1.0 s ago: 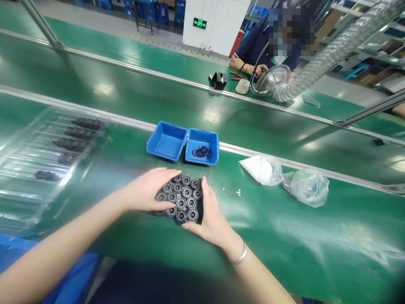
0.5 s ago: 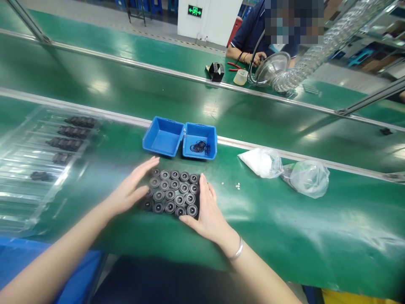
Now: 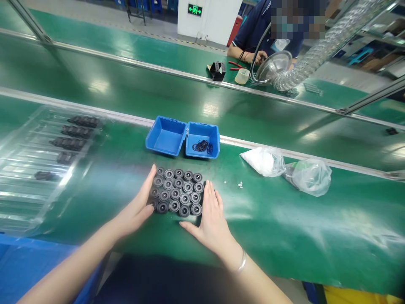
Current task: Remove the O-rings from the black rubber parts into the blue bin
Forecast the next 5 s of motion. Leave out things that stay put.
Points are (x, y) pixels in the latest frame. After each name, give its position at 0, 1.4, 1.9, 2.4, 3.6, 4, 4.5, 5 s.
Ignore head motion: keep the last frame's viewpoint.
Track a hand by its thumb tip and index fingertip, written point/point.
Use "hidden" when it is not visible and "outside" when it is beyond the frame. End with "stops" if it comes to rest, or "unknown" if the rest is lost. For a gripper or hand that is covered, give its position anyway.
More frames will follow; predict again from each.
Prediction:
short stack of small black inserts: (46, 176) (46, 176) hidden hidden (165, 194) (164, 193) (170, 200) (161, 195)
left hand: (153, 205)/(154, 171) (25, 178)/(19, 161) unknown
right hand: (180, 222)/(206, 185) (209, 188)/(212, 175) (216, 185)/(213, 179) (204, 200)/(202, 189) (202, 177)/(201, 171) (199, 178)/(194, 170) (164, 211)/(164, 196) (190, 175)/(183, 170)

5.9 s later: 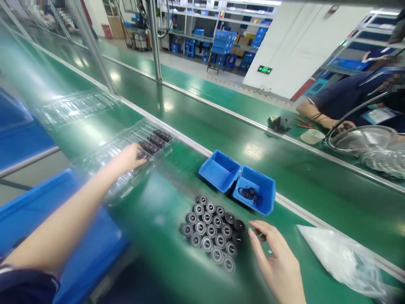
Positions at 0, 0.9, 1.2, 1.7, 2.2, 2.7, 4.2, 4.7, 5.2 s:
bunch of small black inserts: (142, 155) (179, 200) (196, 214) (210, 248) (196, 232) (194, 221) (175, 209) (171, 212) hidden
black round rubber part: hidden hidden hidden hidden hidden (225, 212) (221, 210) (221, 207) (162, 242)
left hand: (147, 160)/(141, 150) (187, 206)/(192, 190) (195, 202)/(203, 208) (216, 262)/(217, 244) (206, 239)/(205, 238) (197, 226)/(203, 217) (188, 214)/(190, 200) (183, 218)/(186, 206) (136, 258)/(156, 238)
right hand: (253, 235)/(251, 226) (251, 241)/(246, 235) (251, 243)/(246, 238) (211, 269)/(216, 246) (233, 225)/(229, 221) (222, 214)/(217, 206) (219, 215)/(216, 204) (221, 213)/(217, 201) (163, 252)/(160, 227)

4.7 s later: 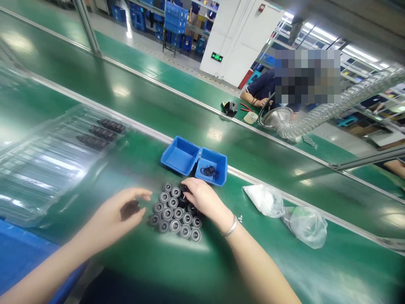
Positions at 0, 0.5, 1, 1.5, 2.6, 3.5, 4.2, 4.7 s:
black round rubber part: (185, 188) (121, 242) (114, 246) (115, 242) (109, 241) (115, 240) (117, 245) (213, 200)
left hand: (145, 210)/(149, 197) (94, 271)/(118, 240) (96, 279)/(115, 243) (90, 279)/(117, 240) (89, 277)/(114, 235) (91, 265)/(119, 234) (89, 268)/(109, 242) (129, 243)/(134, 232)
right hand: (185, 193)/(181, 184) (128, 251)/(121, 228) (118, 253)/(113, 232) (121, 250)/(113, 226) (119, 245)/(115, 222) (121, 247)/(116, 223) (127, 246)/(120, 226) (213, 205)/(209, 193)

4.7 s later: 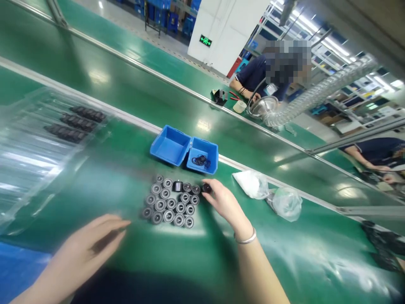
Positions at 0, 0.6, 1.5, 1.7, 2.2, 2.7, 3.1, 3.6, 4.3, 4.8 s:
bunch of small black inserts: hidden hidden (124, 224) (142, 239) (148, 230) (140, 221) (138, 215) (134, 211) (136, 211) (128, 201)
black round rubber part: (178, 186) (177, 182) (178, 185) (188, 185) stops
left hand: (122, 237)/(127, 225) (127, 231)/(130, 221) (134, 229)/(135, 206) (149, 242)/(154, 214) (154, 238)/(163, 223) (148, 226)/(155, 213) (146, 219)/(153, 206) (140, 214)/(149, 203) (142, 214)/(147, 206) (135, 203)/(141, 195)
right hand: (206, 192)/(201, 181) (173, 188)/(174, 178) (175, 198)/(172, 182) (146, 270)/(147, 230) (164, 246)/(164, 234) (180, 184)/(176, 179) (177, 185)/(173, 178) (175, 188)/(173, 178) (158, 206)/(156, 194) (167, 181)/(160, 176)

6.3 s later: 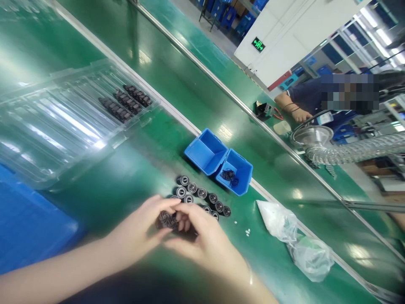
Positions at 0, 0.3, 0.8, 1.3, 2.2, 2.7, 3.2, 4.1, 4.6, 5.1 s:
bunch of small black inserts: (166, 220) (169, 225) (155, 198) (155, 194) (160, 202) (152, 201) hidden hidden hidden hidden
black round rubber part: (192, 188) (192, 188) hidden hidden (193, 185) (199, 185) (133, 225) (131, 226) (132, 224) (133, 223)
left hand: (167, 225)/(179, 202) (166, 231)/(184, 212) (160, 201)/(170, 194) (157, 197)/(166, 188) (162, 204)/(168, 197) (162, 202)/(166, 200) (109, 232)/(128, 215) unknown
right hand: (171, 238)/(176, 207) (165, 234)/(170, 220) (194, 184)/(192, 179) (189, 182)/(187, 177) (190, 190)/(189, 180) (196, 192)/(194, 180) (132, 234)/(132, 215) (130, 234)/(134, 208) stops

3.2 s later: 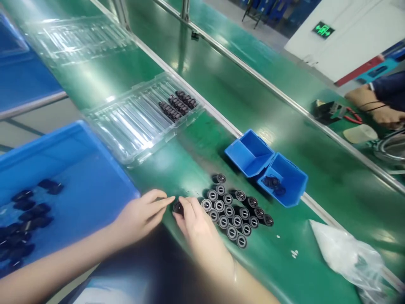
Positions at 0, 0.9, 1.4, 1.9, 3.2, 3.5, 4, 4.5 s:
right hand: (177, 214)/(178, 198) (176, 214)/(181, 193) (176, 212)/(180, 192) (176, 212)/(179, 192) (212, 250)/(218, 217) (215, 262)/(219, 240) (269, 232)/(266, 221) (263, 232)/(259, 219)

